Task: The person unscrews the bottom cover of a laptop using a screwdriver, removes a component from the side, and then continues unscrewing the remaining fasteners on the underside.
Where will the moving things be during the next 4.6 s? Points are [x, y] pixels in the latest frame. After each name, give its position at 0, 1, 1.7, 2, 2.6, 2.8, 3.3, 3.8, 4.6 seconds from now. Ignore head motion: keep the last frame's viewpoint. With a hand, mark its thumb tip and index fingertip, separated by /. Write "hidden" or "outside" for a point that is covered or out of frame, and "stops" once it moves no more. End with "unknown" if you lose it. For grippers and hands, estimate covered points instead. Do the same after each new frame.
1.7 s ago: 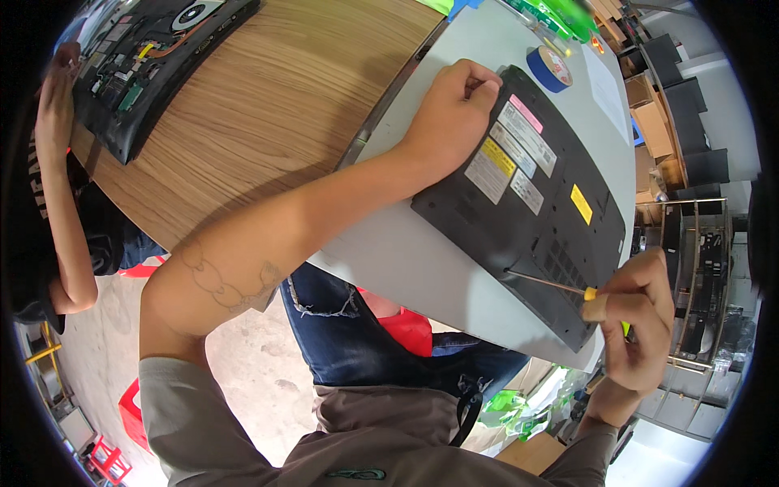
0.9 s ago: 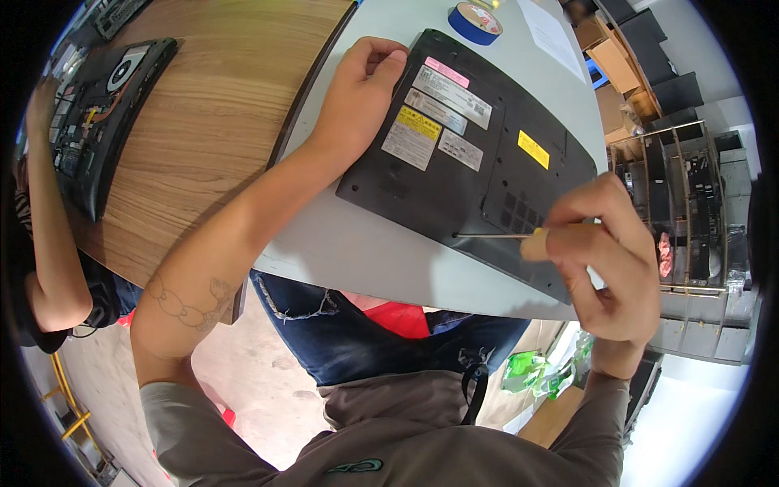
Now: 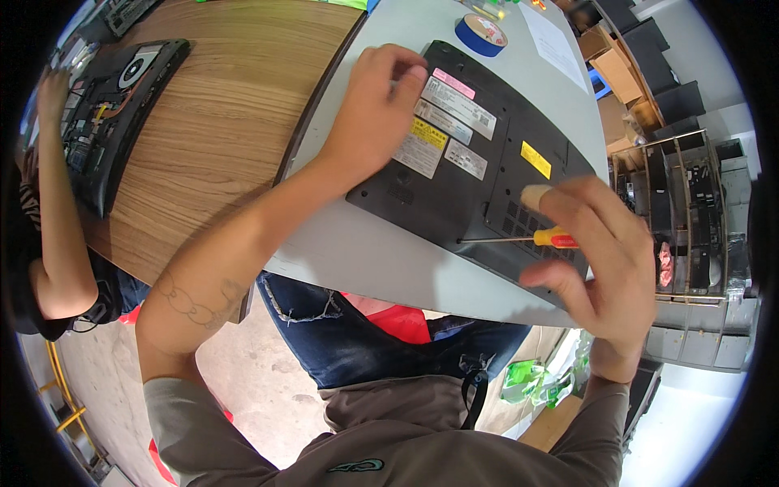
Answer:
yellow and red screwdriver: [533, 239] [521, 238] [527, 234] [524, 232] [529, 233] [544, 235] [588, 38] [543, 57] [531, 62]
left hand: [426, 73]/[425, 60] [486, 253]/[500, 235] [492, 264]/[505, 232] [494, 263]/[501, 231] [482, 258]/[507, 212] [513, 177]/[514, 158] [444, 126]/[455, 109] [438, 132]/[446, 117] [438, 128]/[445, 117]
right hand: [526, 272]/[538, 222] [536, 252]/[543, 228] [517, 256]/[528, 224] [515, 256]/[527, 221] [516, 255]/[526, 223] [545, 241]/[556, 215] [600, 35]/[596, 31] [547, 51]/[544, 51] [543, 63]/[538, 59]

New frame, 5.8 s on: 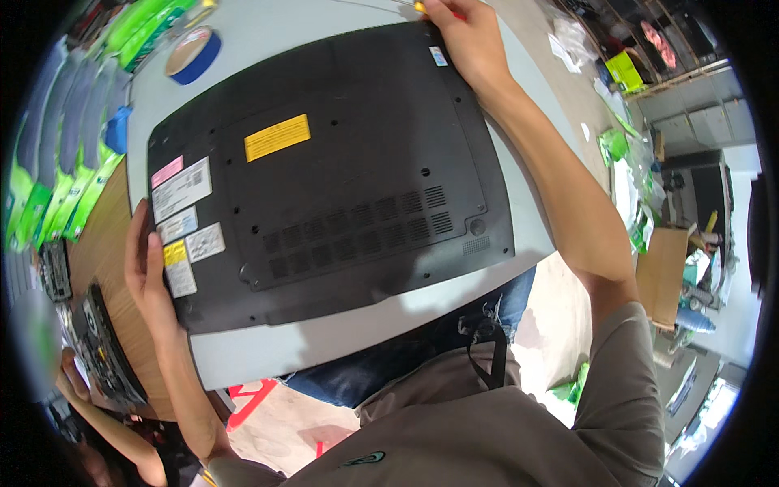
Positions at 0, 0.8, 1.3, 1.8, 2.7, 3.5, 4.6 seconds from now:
yellow and red screwdriver: [417, 6] [438, 0] outside outside [424, 22] [405, 24] [387, 28]
black laptop with stickers: [323, 183] [319, 191] [350, 213] [441, 137] [327, 232] [330, 242] [335, 221]
left hand: [152, 233]/[145, 204] [163, 263]/[156, 235] [181, 288]/[178, 251] [141, 242]/[153, 221] [136, 216]/[149, 195] [131, 222]/[140, 207] [120, 245]/[131, 234]
right hand: [426, 1]/[419, 7] outside/[427, 1] outside outside [430, 10]/[417, 7] [414, 10]/[409, 18] [395, 15]/[390, 22]

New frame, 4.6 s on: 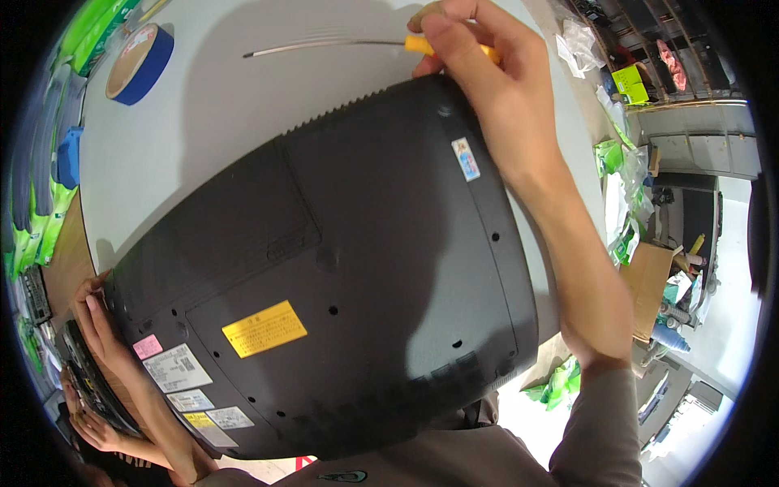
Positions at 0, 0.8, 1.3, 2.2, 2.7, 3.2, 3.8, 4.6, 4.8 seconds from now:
yellow and red screwdriver: [408, 44] [400, 52] [443, 46] [526, 3] [528, 6] [544, 14] [524, 12] [520, 11] [518, 9]
black laptop with stickers: [323, 304] [340, 281] [310, 318] [295, 332] [304, 324] stops
left hand: [89, 298]/[97, 280] [83, 309]/[93, 293] [88, 305]/[99, 289] [100, 275]/[114, 263] [102, 259]/[111, 249] [97, 267]/[109, 253] stops
right hand: [425, 26]/[412, 33] [422, 27]/[414, 38] [457, 24]/[442, 22] outside/[544, 0] outside/[516, 12] [526, 4]/[519, 16] [517, 9]/[520, 19] [513, 8]/[514, 22] [511, 9]/[511, 19]

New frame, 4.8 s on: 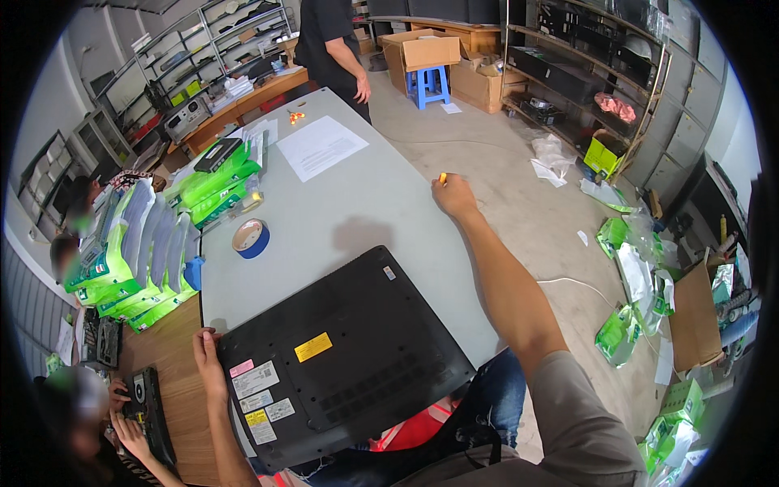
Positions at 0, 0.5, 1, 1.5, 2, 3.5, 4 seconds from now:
yellow and red screwdriver: [442, 179] [443, 178] [444, 177] [444, 176] [443, 175] [344, 179] [358, 176]
left hand: [203, 333]/[213, 331] [203, 333]/[213, 332] [203, 333]/[213, 331] [205, 333]/[214, 331] [207, 334]/[215, 332] [170, 320]/[185, 327] [169, 321]/[186, 326]
right hand: [436, 182]/[443, 187] [435, 179]/[443, 185] [435, 178]/[444, 186] [434, 175]/[445, 185] [435, 177]/[444, 183] [353, 192]/[351, 182] [363, 188]/[364, 179]

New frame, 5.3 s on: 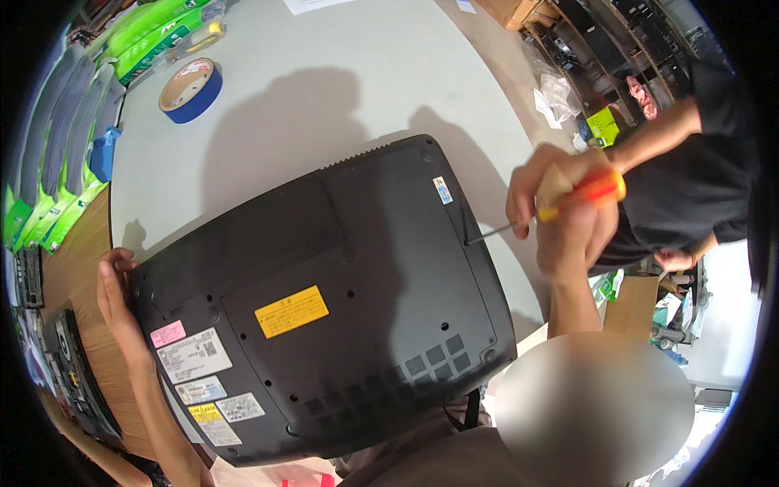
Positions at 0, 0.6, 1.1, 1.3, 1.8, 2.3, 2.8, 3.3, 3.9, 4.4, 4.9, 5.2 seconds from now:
yellow and red screwdriver: [548, 213] [530, 212] [528, 219] [548, 233] [516, 227] [537, 226] [533, 250] [520, 208] [528, 209] [523, 208] [504, 205] [523, 206]
left hand: [101, 260]/[127, 255] [94, 265]/[118, 256] [99, 256]/[124, 250] [104, 253]/[129, 249] [110, 248]/[140, 243] [112, 245]/[142, 239] [165, 240]/[158, 209] [492, 215]/[490, 222] [496, 230]/[482, 220] [491, 225]/[497, 229] [514, 243]/[484, 203] [509, 259]/[505, 225]
right hand: [595, 208]/[544, 200] [578, 250]/[539, 161] [563, 217]/[540, 152] [585, 235]/[542, 168] [588, 138]/[553, 101] [597, 190]/[593, 155] [572, 222]/[605, 126] [555, 192]/[583, 104] [583, 212]/[613, 181] [609, 201]/[577, 147] [511, 211]/[579, 157] [576, 207]/[561, 142]

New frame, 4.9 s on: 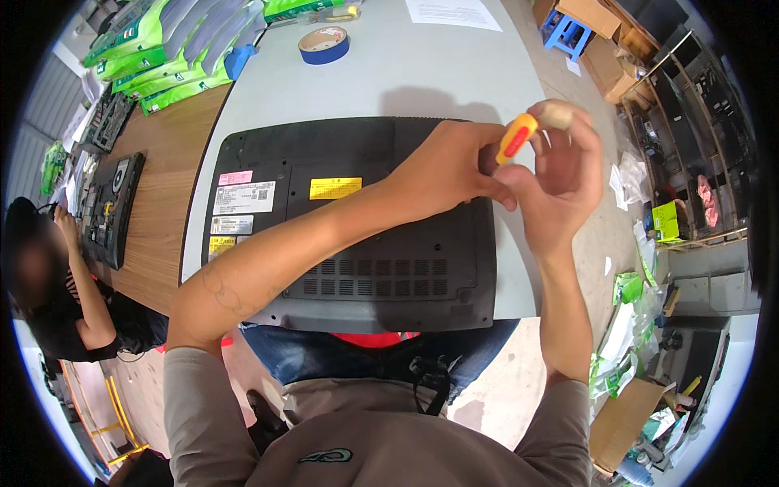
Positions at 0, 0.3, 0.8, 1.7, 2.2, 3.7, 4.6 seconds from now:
yellow and red screwdriver: [503, 157] [513, 155] [516, 158] [527, 161] [535, 163] [541, 155] [519, 159]
left hand: [513, 206]/[498, 171] [503, 208]/[509, 188] [507, 199]/[507, 188] [510, 199]/[513, 191] [510, 200]/[508, 188] [512, 194]/[510, 185] [460, 170]/[482, 174]
right hand: [500, 149]/[539, 110] [537, 143]/[532, 105] [509, 149]/[526, 96] [536, 149]/[546, 111] [543, 142]/[567, 99] [547, 136]/[576, 93] [535, 149]/[547, 99]

